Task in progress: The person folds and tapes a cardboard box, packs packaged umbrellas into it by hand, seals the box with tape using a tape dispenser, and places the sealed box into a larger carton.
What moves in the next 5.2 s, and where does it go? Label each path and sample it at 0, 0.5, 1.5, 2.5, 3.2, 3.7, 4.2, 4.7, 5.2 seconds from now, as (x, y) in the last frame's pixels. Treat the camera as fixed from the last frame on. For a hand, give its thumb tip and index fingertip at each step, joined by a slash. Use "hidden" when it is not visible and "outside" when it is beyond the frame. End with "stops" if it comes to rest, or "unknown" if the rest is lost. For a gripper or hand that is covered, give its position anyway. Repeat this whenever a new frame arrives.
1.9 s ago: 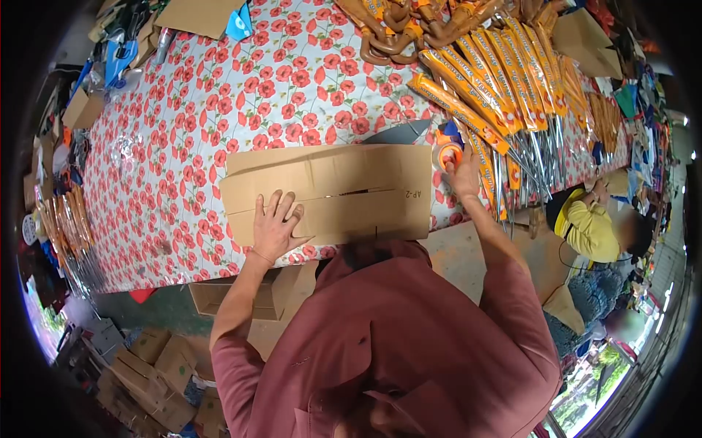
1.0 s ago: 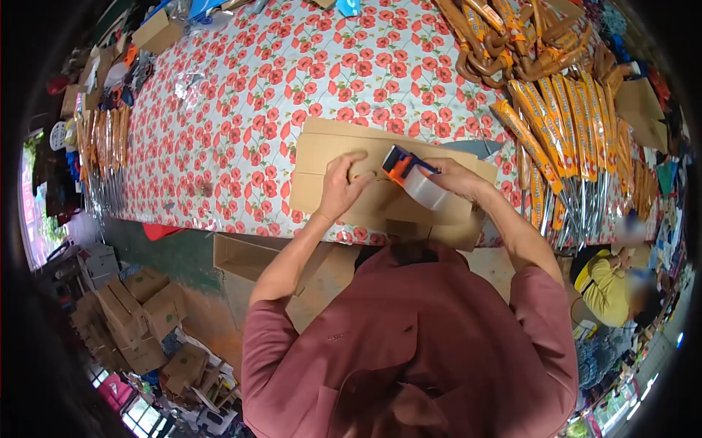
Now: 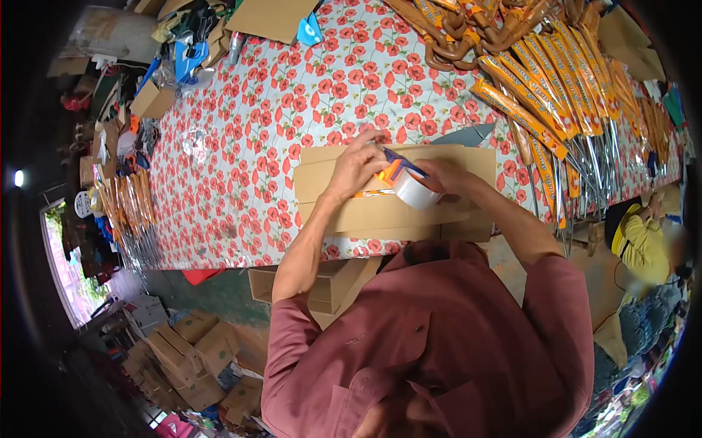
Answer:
blue and orange tape dispenser: (409, 181) (407, 182) (370, 128) (299, 187) (412, 185) (414, 185) (499, 184) (496, 160) (505, 151)
left hand: (386, 163)/(381, 159) (353, 189)/(333, 162) (365, 228)/(356, 206) (366, 230)/(354, 211) (367, 227)/(357, 204) (384, 231)/(382, 204) (394, 228)/(394, 196) (471, 216)/(478, 186) (307, 197)/(302, 200)
right hand: (414, 178)/(410, 176) (414, 170)/(406, 179) (358, 137)/(353, 121) (273, 214)/(276, 207) (425, 211)/(400, 201) (434, 204)/(413, 195) (518, 201)/(507, 191) (504, 160)/(503, 141) (461, 138)/(449, 137)

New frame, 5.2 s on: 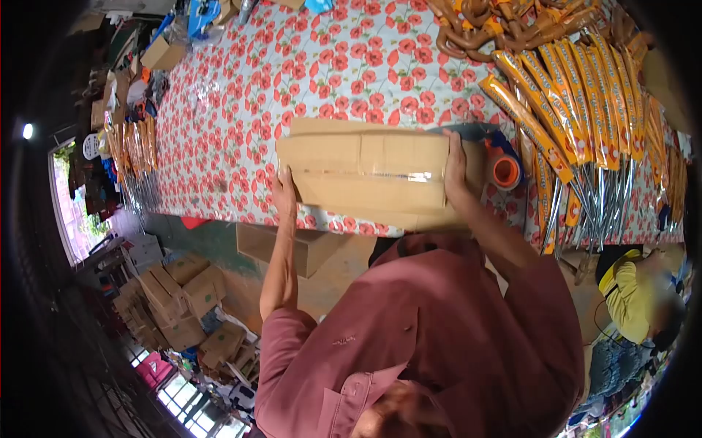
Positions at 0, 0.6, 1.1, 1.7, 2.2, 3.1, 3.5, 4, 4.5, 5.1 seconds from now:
cardboard box: (367, 175) (355, 183) (351, 181) (358, 182) (253, 264) (265, 267) (267, 273) (276, 273) (266, 258) (271, 251)
left hand: (287, 168)/(284, 168) (320, 190)/(292, 164) (336, 209)/(321, 171) (274, 185)/(275, 179) (219, 251)/(226, 246) (233, 244)/(240, 239) (237, 253)/(242, 246) (251, 250)/(250, 239) (259, 270)/(248, 256) (269, 257)/(260, 240)
right hand: (454, 134)/(444, 130) (435, 106)/(441, 122) (377, 124)/(381, 124) (457, 146)/(450, 139) (278, 253)/(275, 250) (286, 257)/(294, 249) (283, 258)/(294, 246) (288, 251)/(300, 240) (295, 232)/(302, 233) (295, 257)/(292, 241)

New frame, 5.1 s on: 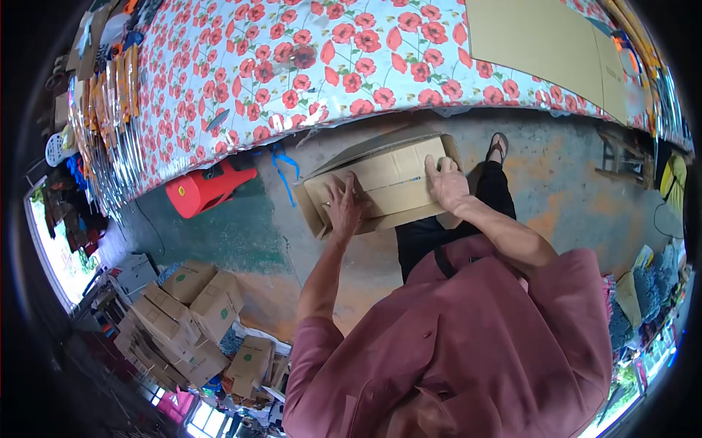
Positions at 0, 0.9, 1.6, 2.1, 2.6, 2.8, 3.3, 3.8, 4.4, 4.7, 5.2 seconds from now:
cardboard box: (382, 186) (390, 173) stops
cardboard box: (545, 49) (545, 49) (561, 49) (573, 60) (605, 12) (625, 26) (600, 9) (606, 14) (585, 24) (573, 27) (586, 25)
left hand: (366, 205)/(350, 175) (412, 186)/(407, 170) (565, 35)/outside (571, 27)/(558, 17) (640, 78)/(640, 62) unknown
right hand: (436, 184)/(430, 155) (579, 117)/(578, 107) (631, 75)/(636, 63) (642, 76)/(655, 75) unknown

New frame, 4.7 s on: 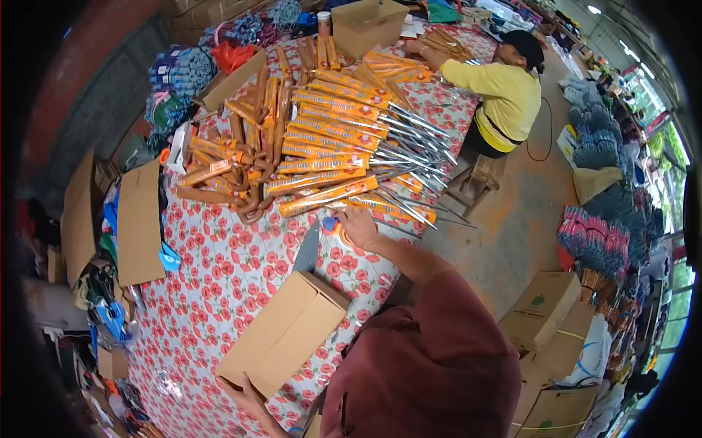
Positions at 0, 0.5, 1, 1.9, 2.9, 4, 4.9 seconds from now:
blue and orange tape dispenser: (340, 228) (283, 256) (265, 345) (263, 355) (253, 372) (347, 242) (365, 234)
cardboard box: (285, 334) (280, 340) (264, 358) (256, 378) (270, 356) (280, 340) (276, 342)
left hand: (241, 376)/(217, 375) (249, 371)/(219, 375) (242, 375)/(220, 379) (237, 376)/(245, 370) (237, 382)/(220, 387) (235, 381)/(225, 379) (234, 388)/(234, 386)
right hand: (348, 226)/(344, 216) (295, 263)/(279, 241) (285, 343)/(256, 360) (275, 364)/(251, 378) (256, 382)/(247, 385) (342, 258)/(329, 248) (296, 250)/(298, 254)

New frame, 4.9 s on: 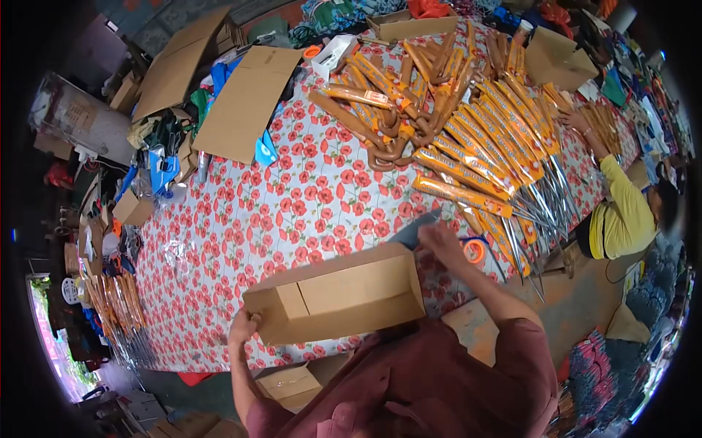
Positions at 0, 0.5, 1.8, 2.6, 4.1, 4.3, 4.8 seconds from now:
umbrella in orange sleeve: (349, 120) (349, 120) (342, 298) (340, 283) (340, 277) (340, 277) hidden
umbrella in orange sleeve: (364, 99) (365, 93) (258, 291) (322, 273) (334, 265) (334, 265) hidden
umbrella in orange sleeve: hidden hidden hidden hidden (258, 81) (233, 135) (347, 300)
umbrella in orange sleeve: hidden hidden hidden hidden (358, 35) (428, 56) (312, 285)
left hand: (260, 313)/(259, 310) (243, 287)/(226, 278) (339, 307)/(344, 291) (338, 294)/(348, 284) (284, 94)/(279, 88) (247, 156)/(240, 142) (325, 310)/(326, 304)
right hand: (424, 233)/(420, 236) (401, 103)/(403, 86) (346, 305)/(315, 271) (355, 273)/(336, 265) (416, 69)/(418, 58) (421, 66)/(425, 45) (362, 289)/(349, 274)

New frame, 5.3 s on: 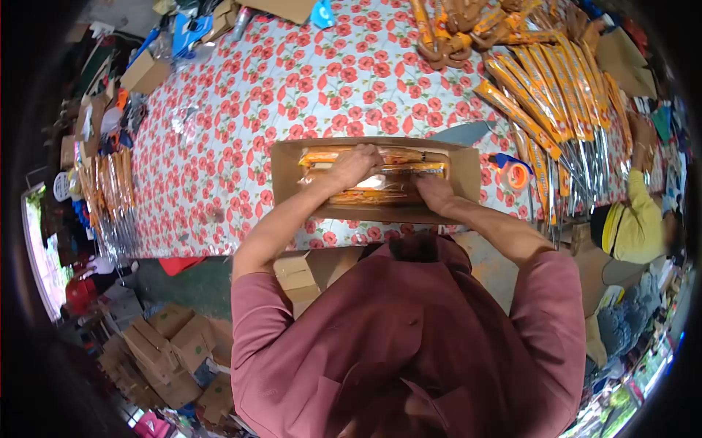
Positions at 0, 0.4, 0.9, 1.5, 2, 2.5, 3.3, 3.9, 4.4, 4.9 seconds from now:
umbrella in orange sleeve: (371, 196) (371, 196) (370, 188) (397, 176) (397, 176) (397, 176) hidden hidden hidden hidden
umbrella in orange sleeve: hidden hidden hidden outside (445, 1) outside (371, 179) (388, 182) stops
umbrella in orange sleeve: hidden hidden hidden outside outside (522, 5) (371, 142) (364, 146) (411, 117) hidden
left hand: (378, 171)/(378, 162) (394, 170)/(396, 157) (318, 183)/(317, 182) (440, 6)/(434, 9) (463, 4)/(461, 6) outside (377, 176)/(379, 168) (349, 175)/(369, 154) (397, 115)/(409, 104) (408, 36)/(398, 19)
right hand: (421, 190)/(419, 186) (421, 187)/(415, 175) (434, 202)/(435, 203) (468, 2)/(469, 1) (479, 14)/(478, 7) (531, 54)/(530, 41) (462, 147)/(442, 136) (428, 145)/(414, 142) (441, 59)/(442, 53) (432, 29)/(442, 17)

